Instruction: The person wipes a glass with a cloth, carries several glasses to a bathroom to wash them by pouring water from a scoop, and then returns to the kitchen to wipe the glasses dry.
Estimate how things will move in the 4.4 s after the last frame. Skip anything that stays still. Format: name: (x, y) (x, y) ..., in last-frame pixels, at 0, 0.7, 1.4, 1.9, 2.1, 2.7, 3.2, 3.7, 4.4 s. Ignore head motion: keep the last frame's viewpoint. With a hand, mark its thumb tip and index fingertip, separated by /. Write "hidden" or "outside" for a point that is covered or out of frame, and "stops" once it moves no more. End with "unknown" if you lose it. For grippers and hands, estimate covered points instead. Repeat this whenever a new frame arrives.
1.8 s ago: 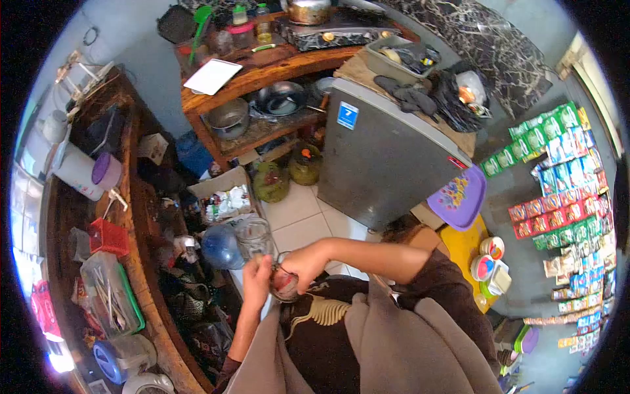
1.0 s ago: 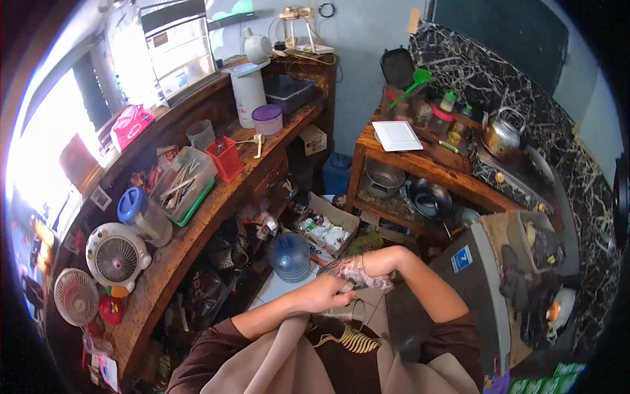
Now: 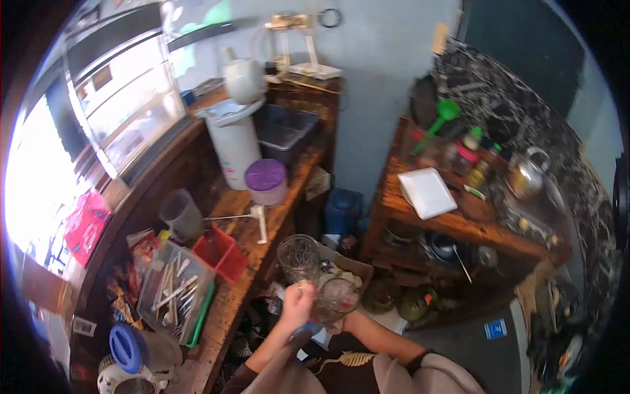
red and white striped cloth: (340, 297) (346, 201) (288, 119) (269, 120) (262, 116) (259, 117) (258, 128) (298, 125) (264, 374)
small clear glass mug: (298, 258) (308, 155) hidden hidden hidden hidden hidden hidden hidden
large clear glass mug: (335, 299) (313, 197) hidden hidden hidden hidden hidden hidden hidden
left hand: (308, 284)/(309, 299) (319, 166)/(317, 182) (278, 129)/(282, 135) (269, 135)/(273, 139) (268, 139)/(269, 142) (258, 141)/(258, 140) (255, 132)/(255, 132) (283, 109)/(291, 113) (270, 364)/(241, 374)
right hand: (327, 289)/(310, 292) (347, 203)/(340, 199) (293, 123)/(291, 120) (269, 119)/(270, 122) (260, 120)/(264, 119) (253, 119)/(257, 118) (251, 132)/(254, 133) (302, 123)/(303, 121) (259, 354)/(252, 361)

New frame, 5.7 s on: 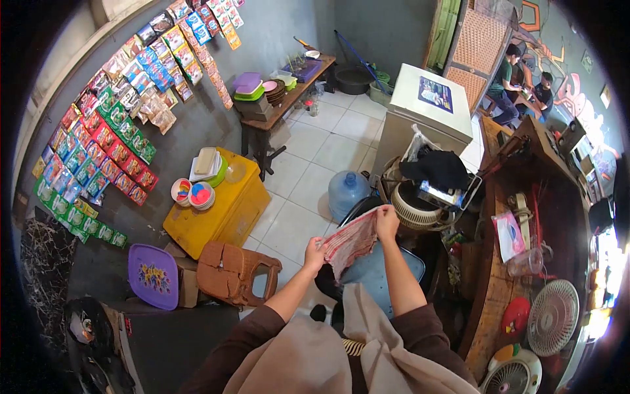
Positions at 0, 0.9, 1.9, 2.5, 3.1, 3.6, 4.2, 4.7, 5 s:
red and white striped cloth: (349, 242) (330, 215) hidden hidden hidden hidden hidden hidden hidden
left hand: (329, 243)/(326, 237) (211, 239)/(209, 233) (273, 72)/(274, 72) (309, 46)/(310, 46) (368, 33)/(369, 34) (407, 34)/(407, 35) (441, 36)/(441, 37) (446, 39)/(445, 39) (429, 50)/(428, 52)
right hand: (380, 207)/(382, 209) (272, 205)/(278, 198) (301, 70)/(303, 69) (329, 47)/(332, 47) (387, 48)/(389, 50) (426, 40)/(428, 41) (455, 50)/(455, 51) (458, 46)/(457, 46) (444, 43)/(443, 44)

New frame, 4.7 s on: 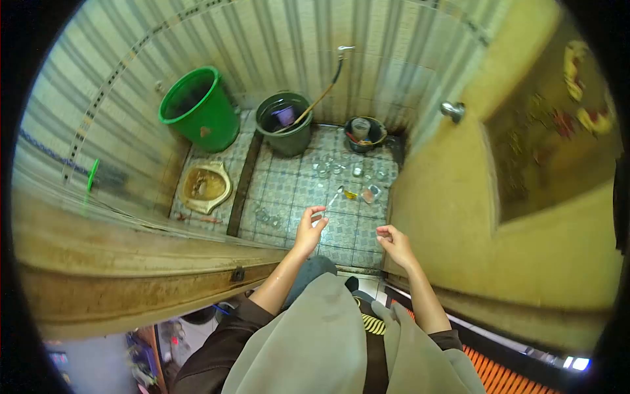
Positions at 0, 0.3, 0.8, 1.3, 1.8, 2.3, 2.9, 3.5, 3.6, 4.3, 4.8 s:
small clear glass mug: (276, 223) (276, 223) (276, 223) (275, 225) (263, 213) (262, 188) outside (211, 366) (186, 352) outside outside
large clear glass mug: (263, 216) (263, 216) (263, 216) (260, 217) (262, 185) (261, 144) (266, 372) (228, 324) (201, 316) (145, 384) outside
left hand: (327, 219)/(322, 208) (294, 201)/(293, 203) (274, 213)/(277, 215) (272, 222)/(276, 216) (265, 212)/(268, 212) (255, 199)/(272, 204) outside (195, 368)/(208, 369) (174, 351)/(176, 350) outside outside
right hand: (379, 238)/(379, 229) (332, 186)/(330, 184) (282, 191)/(283, 189) (263, 217)/(263, 211) (266, 184)/(274, 185) (261, 139)/(274, 126) (276, 361)/(269, 344) (210, 320)/(221, 321) (189, 315)/(195, 310) (142, 378)/(146, 380) outside

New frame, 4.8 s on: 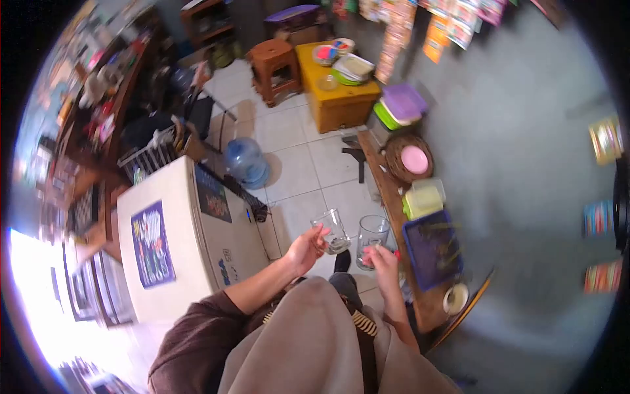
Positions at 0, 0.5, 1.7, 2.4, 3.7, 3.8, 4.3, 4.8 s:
red and white striped cloth: (200, 77) (200, 77) (200, 77) (177, 27) (121, 89) (117, 96) (116, 101) (131, 64)
small clear glass mug: (332, 231) (287, 118) (191, 64) (169, 53) (141, 73) (138, 77) (141, 79) (134, 77)
large clear glass mug: (372, 242) (310, 96) (199, 44) (174, 39) (140, 58) (137, 63) (137, 67) (129, 68)
left hand: (321, 225)/(324, 235) (307, 124)/(304, 115) (194, 61)/(197, 62) (171, 52)/(171, 52) (144, 65)/(145, 65) (142, 68)/(143, 68) (141, 71)/(142, 71) (136, 71)/(136, 73)
right hand: (372, 249)/(365, 252) (309, 111)/(310, 112) (212, 69)/(213, 72) (182, 28)/(184, 30) (117, 90)/(112, 92) (111, 99)/(106, 101) (108, 108)/(103, 109) (129, 65)/(130, 67)

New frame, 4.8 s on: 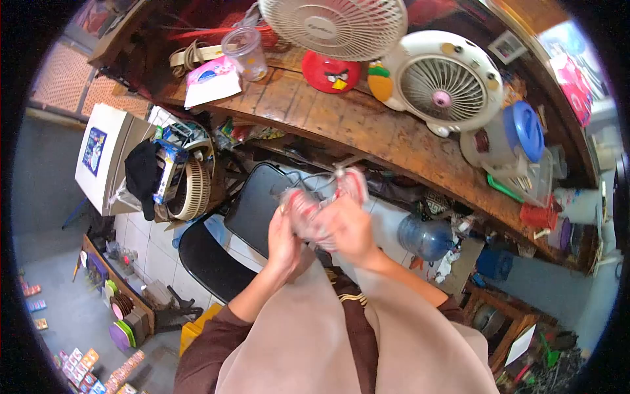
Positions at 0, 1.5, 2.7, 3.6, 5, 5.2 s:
red and white striped cloth: (317, 210) (433, 374) (449, 382) (459, 355) (444, 356) (444, 368)
small clear glass mug: (293, 193) (433, 362) hidden (462, 343) (469, 346) (477, 332)
large clear glass mug: (321, 195) (465, 346) (464, 336) (428, 365) (434, 353) (445, 338)
left hand: (294, 210)/(296, 205) (446, 354)/(444, 348) (472, 322)/(463, 328) (445, 357)/(445, 346) (472, 332)/(461, 336) (476, 317)/(465, 326)
right hand: (340, 200)/(341, 196) (444, 368)/(451, 359) (451, 369)/(466, 368) (453, 353)/(457, 346) (451, 345)/(466, 340) (442, 351)/(458, 349)

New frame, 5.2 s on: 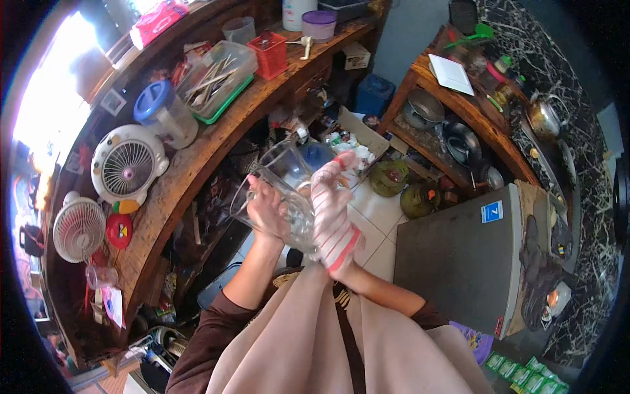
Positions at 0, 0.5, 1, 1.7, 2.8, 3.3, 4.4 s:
red and white striped cloth: (335, 215) (356, 184) (386, 177) (397, 222) (348, 40) (373, 60) hidden
small clear glass mug: (288, 167) (326, 165) (347, 165) (392, 185) (338, 49) (326, 28) (339, 5)
large clear glass mug: (275, 215) (311, 212) (348, 208) (386, 225) (327, 75) (338, 51) (353, 9)
left hand: (251, 177)/(266, 188) (309, 175)/(311, 180) (346, 180)/(328, 184) (389, 201)/(370, 199) (319, 48)/(320, 65) (322, 30)/(320, 39) outside
right hand: (304, 217)/(305, 195) (339, 200)/(352, 169) (392, 209)/(386, 205) (391, 223)/(386, 220) (359, 53)/(349, 54) (352, 48)/(351, 56) outside

